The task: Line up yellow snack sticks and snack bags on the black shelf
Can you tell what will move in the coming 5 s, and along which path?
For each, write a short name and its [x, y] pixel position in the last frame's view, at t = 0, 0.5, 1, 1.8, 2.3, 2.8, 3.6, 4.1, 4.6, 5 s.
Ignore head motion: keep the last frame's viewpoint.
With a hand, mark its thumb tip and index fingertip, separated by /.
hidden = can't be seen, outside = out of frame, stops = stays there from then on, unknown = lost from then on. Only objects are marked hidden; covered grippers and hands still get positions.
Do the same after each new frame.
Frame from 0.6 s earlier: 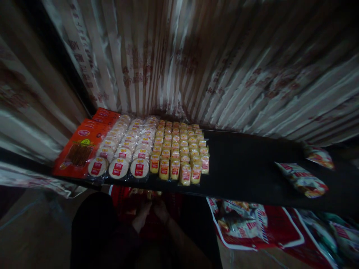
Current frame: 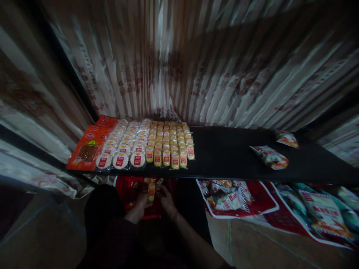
yellow wrapped snack stick: [151, 191] [156, 196] [160, 196] [159, 193] [168, 190] [186, 179] [202, 168] [197, 160] [195, 159] [193, 158]
left hand: [151, 194]/[151, 192] [155, 196]/[156, 193] [159, 195]/[160, 193] [154, 193]/[159, 192] [164, 190]/[167, 188] [188, 185]/[183, 181] [201, 182]/[198, 167] [198, 182]/[200, 167] [194, 179]/[199, 167] [192, 176]/[197, 164]
right hand: [155, 191]/[156, 186] [160, 194]/[160, 189] [162, 194]/[162, 190] [167, 194]/[166, 189] [177, 192]/[173, 187] [191, 188]/[187, 180] [202, 173]/[202, 166] [198, 165]/[197, 159] [197, 163]/[196, 157] [195, 162]/[194, 156]

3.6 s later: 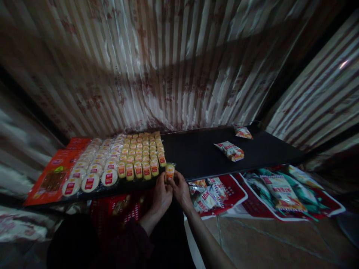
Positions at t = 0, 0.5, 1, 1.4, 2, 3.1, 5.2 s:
yellow wrapped snack stick: [170, 173] [166, 166] [164, 165] [163, 165] [162, 162] [161, 157] [163, 162]
left hand: [170, 187]/[167, 172] [167, 187]/[169, 172] [164, 185]/[168, 172] [163, 183]/[166, 170] [166, 182]/[167, 169] [166, 177]/[167, 168] [165, 177]/[168, 165]
right hand: [170, 178]/[170, 171] [167, 170]/[167, 165] [167, 169]/[166, 163] [165, 168]/[165, 162] [167, 161]/[165, 157] [167, 146]/[163, 145] unknown

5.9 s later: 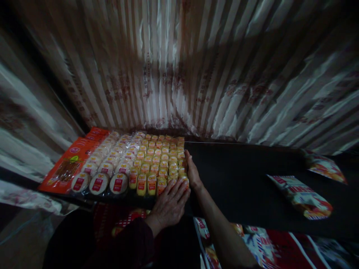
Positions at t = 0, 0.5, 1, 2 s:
left hand: [185, 206]/[191, 190] [184, 206]/[191, 190] [169, 201]/[174, 186] [149, 191]/[151, 176]
right hand: [191, 156]/[186, 151] [201, 168]/[198, 160] [178, 183]/[190, 171] [166, 186]/[182, 172]

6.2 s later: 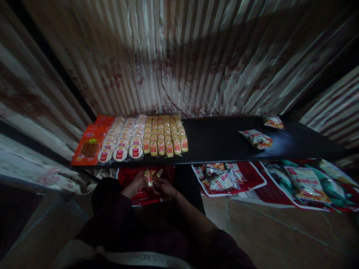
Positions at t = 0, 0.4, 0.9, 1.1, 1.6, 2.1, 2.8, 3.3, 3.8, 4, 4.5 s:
yellow wrapped snack stick: [149, 179] [149, 184] [150, 182] [150, 182] [150, 184] [148, 184] [150, 183] [157, 179] [163, 178] [168, 175] [190, 159]
right hand: [152, 183]/[151, 180] [151, 188]/[150, 182] [153, 185]/[152, 181] [153, 184]/[152, 181] [153, 184]/[151, 182] [155, 182]/[153, 178] [157, 181]/[153, 180] [155, 183]/[154, 181] [163, 179]/[160, 174] [168, 177]/[165, 172] [192, 161]/[188, 157]

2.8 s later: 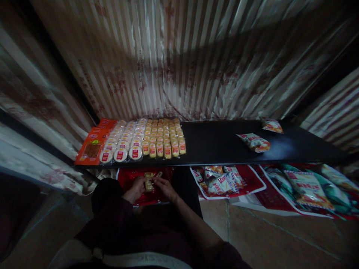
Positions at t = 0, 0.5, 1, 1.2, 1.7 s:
yellow wrapped snack stick: [149, 183] [155, 179] [161, 178] [165, 175] [187, 160]
left hand: [149, 179]/[148, 178] [153, 176]/[153, 175] [159, 173]/[158, 172] [163, 172]/[163, 170] [187, 159]/[187, 159]
right hand: [154, 181]/[151, 180] [153, 183]/[152, 182] [160, 179]/[158, 175] [165, 176]/[163, 172] [188, 161]/[185, 158]

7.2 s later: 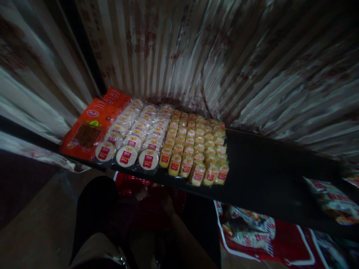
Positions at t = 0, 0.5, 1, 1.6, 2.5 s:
yellow wrapped snack stick: hidden hidden [155, 200] [153, 207] [158, 207]

